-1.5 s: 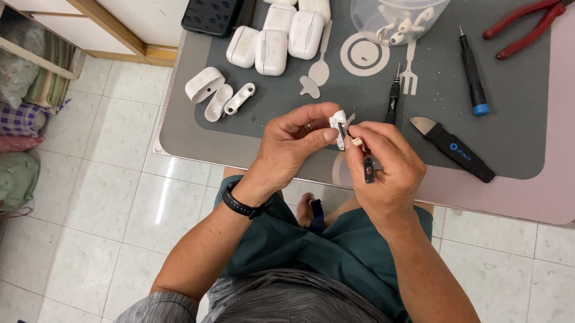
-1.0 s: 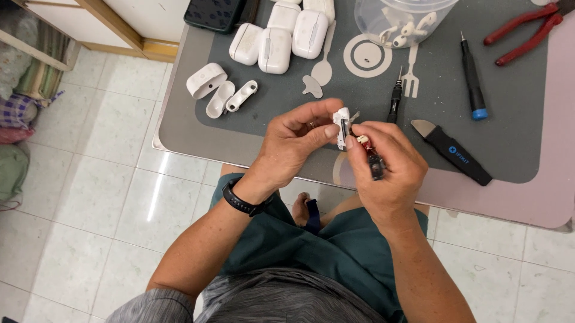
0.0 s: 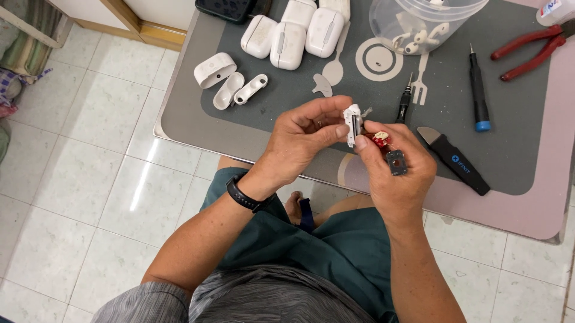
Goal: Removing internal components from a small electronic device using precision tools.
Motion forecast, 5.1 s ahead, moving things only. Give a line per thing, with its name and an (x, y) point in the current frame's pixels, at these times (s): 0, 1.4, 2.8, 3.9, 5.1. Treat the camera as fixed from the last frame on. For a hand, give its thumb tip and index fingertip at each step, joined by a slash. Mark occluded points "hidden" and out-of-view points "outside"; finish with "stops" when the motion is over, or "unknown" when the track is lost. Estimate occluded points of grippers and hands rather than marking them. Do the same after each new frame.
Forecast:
left hand: (350, 130)/(351, 100) (349, 130)/(348, 102) (351, 134)/(349, 95) (355, 143)/(360, 123) (347, 139)/(357, 121)
right hand: (361, 133)/(369, 121) (367, 132)/(368, 123) (357, 137)/(378, 115) (358, 144)/(370, 124) (361, 145)/(368, 126)

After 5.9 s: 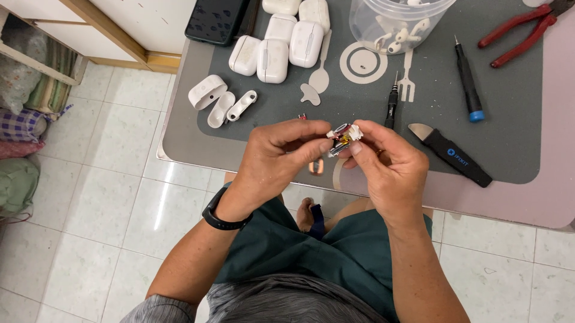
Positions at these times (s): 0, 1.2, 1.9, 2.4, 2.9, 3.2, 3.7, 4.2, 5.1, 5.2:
white earbud case inner assembly with red circuit board: (344, 138) (358, 130) (354, 135) (349, 142) (346, 145) (350, 148) (355, 137) (351, 140) (346, 148) (349, 144)
left hand: (330, 146)/(333, 128) (350, 162)/(337, 118) (342, 144)/(349, 124) (336, 149)/(343, 129) (332, 155)/(339, 126) (337, 158)/(349, 136) (345, 149)/(349, 131) (344, 144)/(345, 129) (334, 145)/(347, 131) (331, 149)/(341, 129)
right hand: (353, 145)/(358, 123) (362, 137)/(375, 114) (353, 145)/(363, 124) (352, 151)/(363, 124) (353, 155)/(361, 127) (353, 154)/(361, 130) (353, 141)/(366, 119) (354, 146)/(370, 116) (356, 148)/(359, 125) (360, 145)/(363, 122)

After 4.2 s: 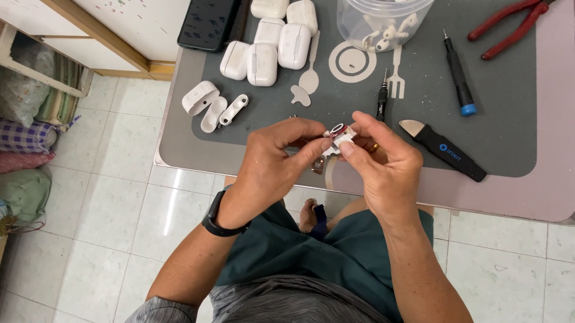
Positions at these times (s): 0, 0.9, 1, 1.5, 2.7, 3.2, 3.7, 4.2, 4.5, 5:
white earbud case inner assembly with red circuit board: (338, 140) (333, 148) (336, 143) (339, 142) (346, 138) (354, 137) (355, 138) (352, 149) (349, 145) (349, 143)
left hand: (330, 144)/(330, 129) (319, 146)/(332, 131) (317, 150)/(327, 129) (313, 157)/(319, 137) (339, 161)/(326, 135) (335, 165)/(318, 122) (322, 158)/(325, 131) (330, 156)/(332, 144) (331, 151)/(333, 139) (333, 157)/(338, 148)
right hand: (342, 146)/(358, 115) (343, 148)/(346, 124) (347, 144)/(349, 121) (356, 146)/(362, 121) (353, 146)/(365, 120) (359, 148)/(377, 113) (359, 153)/(383, 113) (358, 161)/(380, 120) (355, 156)/(377, 117) (355, 151)/(370, 122)

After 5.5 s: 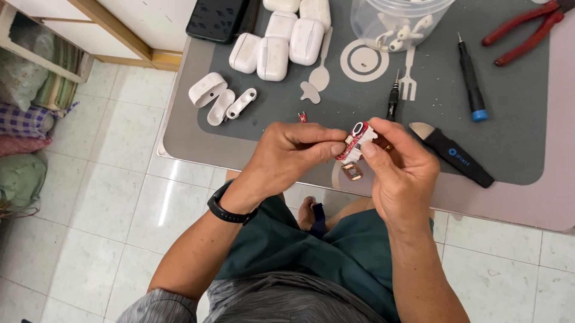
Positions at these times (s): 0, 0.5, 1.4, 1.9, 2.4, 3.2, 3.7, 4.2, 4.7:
white earbud case inner assembly with red circuit board: (356, 144) (357, 139) (341, 133) (343, 137) (340, 136) stops
left hand: (342, 148)/(346, 135) (351, 145)/(351, 110) (344, 150)/(338, 118) (336, 153)/(339, 117) (330, 135)/(336, 115) (331, 129)/(339, 116) (331, 130)/(338, 117) (333, 129)/(337, 111) (335, 136)/(334, 111)
right hand: (365, 148)/(375, 123) (365, 146)/(371, 116) (349, 147)/(361, 119) (350, 148)/(364, 126) (351, 141)/(365, 116) (352, 138)/(366, 113) (353, 135)/(365, 115) (356, 135)/(369, 115) (353, 130)/(357, 125)

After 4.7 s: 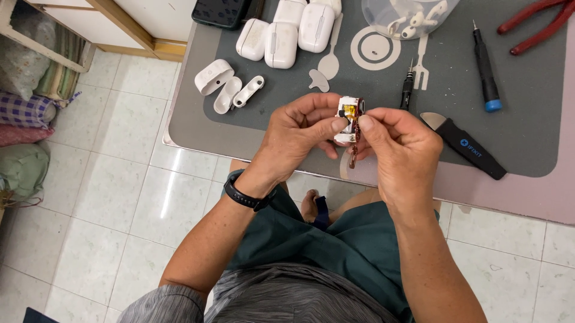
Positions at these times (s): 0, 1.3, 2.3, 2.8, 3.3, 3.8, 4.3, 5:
white earbud case inner assembly with red circuit board: (349, 120) (356, 118) (362, 124) (348, 106) (320, 94) (325, 107) (339, 111) (336, 117)
left hand: (345, 123)/(344, 98) (348, 147)/(346, 96) (347, 144)/(350, 107) (328, 117)/(332, 91) (301, 99)/(321, 96) (306, 91)/(323, 93) (318, 115)/(323, 94) (328, 123)/(332, 100)
right hand: (364, 117)/(368, 113) (360, 128)/(372, 95) (359, 140)/(381, 106) unknown

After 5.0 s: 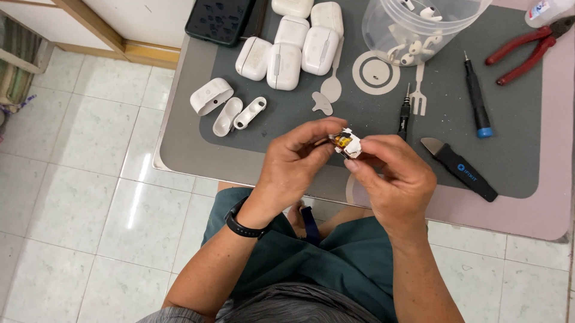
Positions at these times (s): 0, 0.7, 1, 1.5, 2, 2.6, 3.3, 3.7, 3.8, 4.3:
left hand: (338, 149)/(343, 127) (347, 175)/(352, 131) (340, 167)/(344, 128) (339, 166)/(343, 124) (336, 159)/(346, 126) (338, 164)/(346, 128) (340, 166)/(347, 130) (337, 162)/(346, 129) (337, 162)/(347, 130) (339, 170)/(345, 130)
right hand: (347, 161)/(365, 139) (350, 159)/(354, 155) (350, 159)/(367, 140) (348, 162)/(377, 136) (351, 160)/(379, 135) (355, 156)/(380, 131) (361, 155)/(381, 130) (353, 156)/(379, 130) stops

